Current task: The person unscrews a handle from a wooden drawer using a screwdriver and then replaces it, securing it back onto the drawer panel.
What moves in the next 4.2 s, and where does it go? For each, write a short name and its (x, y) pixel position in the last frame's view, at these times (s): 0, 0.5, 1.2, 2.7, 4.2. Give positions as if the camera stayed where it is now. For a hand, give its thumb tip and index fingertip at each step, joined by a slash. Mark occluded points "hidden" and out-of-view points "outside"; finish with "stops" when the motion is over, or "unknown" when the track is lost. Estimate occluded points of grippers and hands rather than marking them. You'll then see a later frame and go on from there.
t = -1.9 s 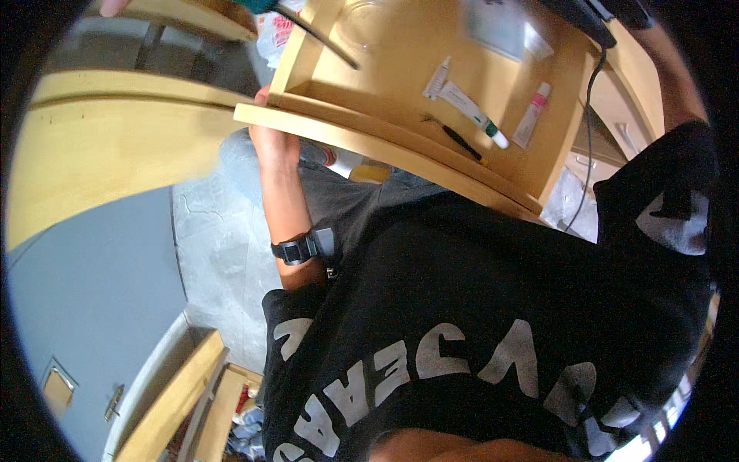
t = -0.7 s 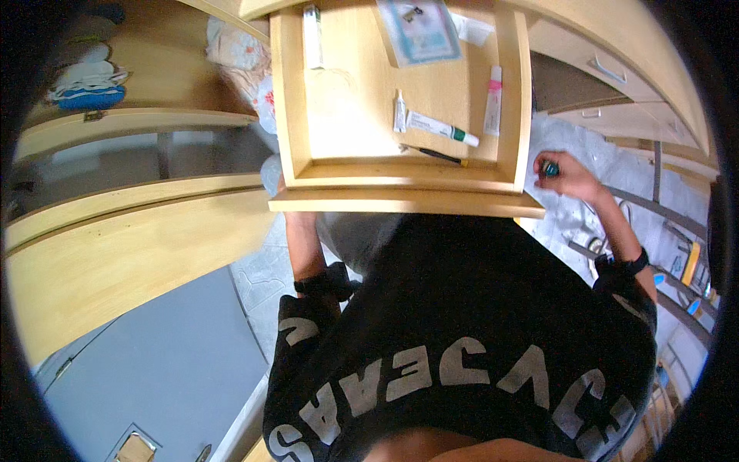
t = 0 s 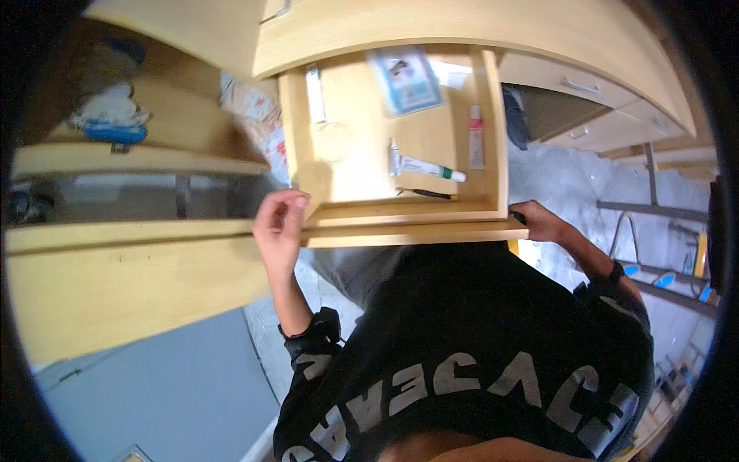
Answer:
green-handled screwdriver: (518, 218) (500, 217) (494, 219) (499, 136) (517, 178)
wooden drawer with ointment tubes: (395, 144) (406, 142) (391, 144) (399, 98) (391, 66)
left hand: (299, 199)/(299, 196) (350, 207)/(353, 198) (270, 208)/(289, 197) (265, 130)/(286, 121) (346, 195)/(343, 186)
right hand: (510, 231)/(507, 220) (493, 226)/(499, 217) (488, 227)/(490, 212) (482, 139)/(491, 132) (507, 182)/(514, 187)

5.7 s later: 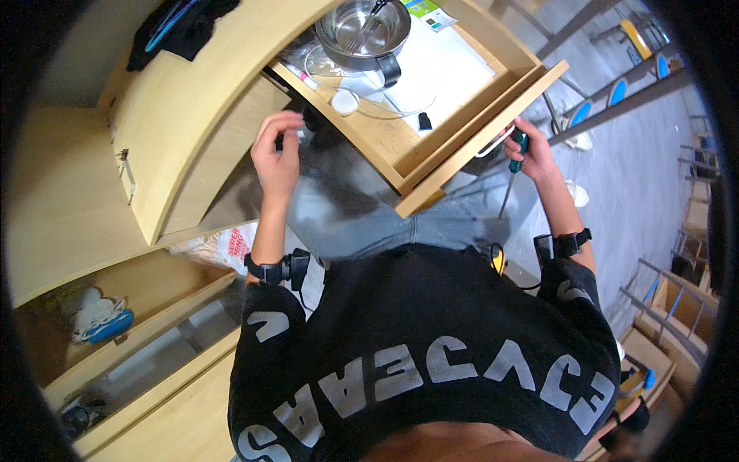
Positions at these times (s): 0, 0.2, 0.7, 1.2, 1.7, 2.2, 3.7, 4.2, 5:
green-handled screwdriver: (515, 164) (524, 161) (534, 160) (529, 159) (528, 138) (534, 131) hidden hidden (475, 54)
wooden drawer with metal handle and papers: (421, 98) (426, 107) (426, 96) (433, 85) (411, 75) (407, 110) stops
steel pot with black handle: (363, 32) (363, 32) (379, 37) (372, 13) (389, 43) (392, 38) (262, 2) stops
left hand: (292, 130)/(299, 126) (361, 139)/(370, 137) (422, 94)/(425, 77) (391, 56)/(364, 57) (405, 94)/(393, 79) (401, 102)/(396, 71) (534, 268)/(605, 191) (501, 231)/(561, 169) (466, 156)/(513, 101)
right hand: (514, 113)/(505, 122) (518, 119)/(509, 128) (511, 119)/(509, 128) (505, 118)/(502, 124) (508, 121)/(504, 121) (522, 135)/(528, 139) unknown

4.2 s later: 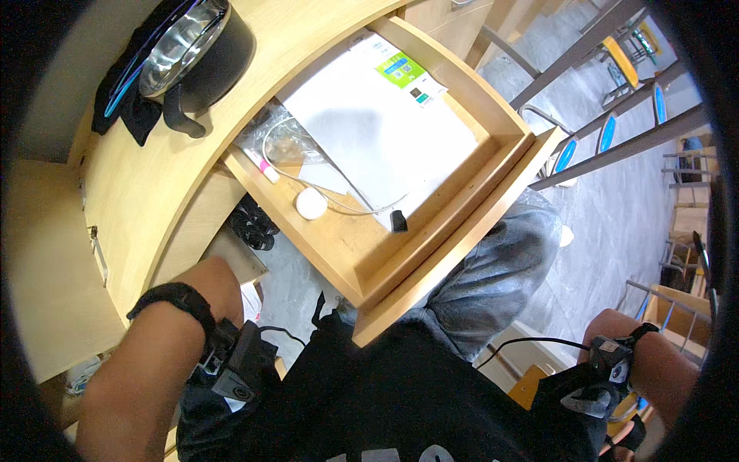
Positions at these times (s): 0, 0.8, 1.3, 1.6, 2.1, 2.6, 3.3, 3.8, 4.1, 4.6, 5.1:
green-handled screwdriver: hidden (457, 147) (405, 151) (410, 155) (403, 157) (388, 170) (383, 176) (386, 181) (387, 177) (395, 175) (388, 177)
left hand: (440, 435)/(522, 387) (410, 388)/(487, 317) (353, 348)/(421, 248) (335, 161)/(350, 128) (365, 71)/(368, 75) (357, 154)/(365, 147) (368, 141)/(356, 149) (362, 138)/(354, 152) (361, 131)/(373, 132) (352, 128)/(356, 135) (356, 114)/(371, 100)

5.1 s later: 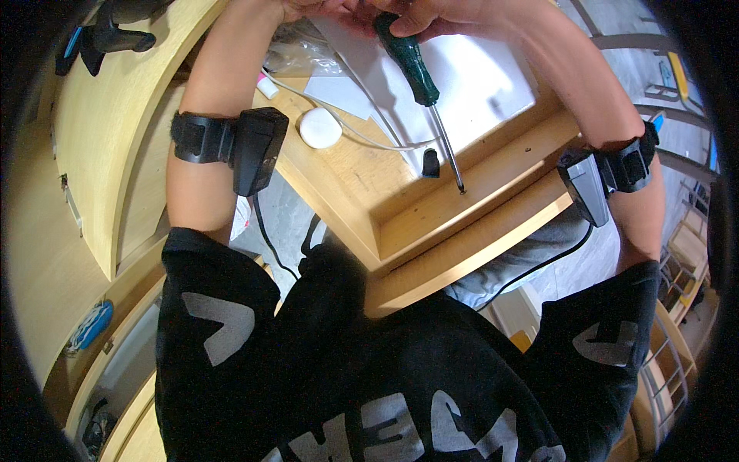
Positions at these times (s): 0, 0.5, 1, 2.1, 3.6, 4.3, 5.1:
green-handled screwdriver: (425, 95) (427, 93) (413, 101) (393, 91) (372, 81) (368, 83) (418, 95)
left hand: (394, 6)/outside (390, 29)/(404, 9) (374, 57)/(377, 51) (389, 20)/(357, 46) (350, 29)/(350, 41) (352, 26)/(345, 34) (401, 28)/(365, 51)
right hand: (387, 27)/(361, 20) (393, 34)/(385, 32) (393, 40)/(400, 44) (508, 197)/(495, 189) (450, 186)/(438, 188) (450, 198)/(441, 200) (490, 218)/(490, 199)

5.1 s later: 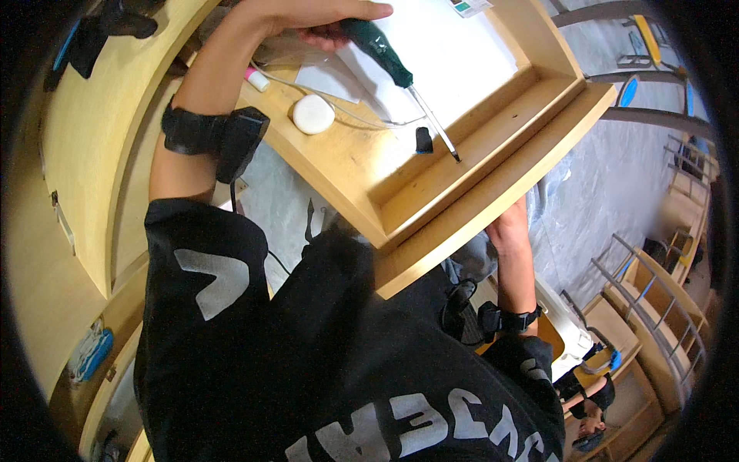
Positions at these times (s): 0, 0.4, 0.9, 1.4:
green-handled screwdriver: (401, 76) (363, 69) (357, 58) (338, 46)
left hand: (379, 17)/(347, 42) (357, 7)/(337, 19) (351, 18)/(352, 15) (333, 14)/(333, 11)
right hand: (485, 184)/(482, 167) (455, 176)/(448, 171) (447, 167)/(440, 172) (446, 165)/(440, 168)

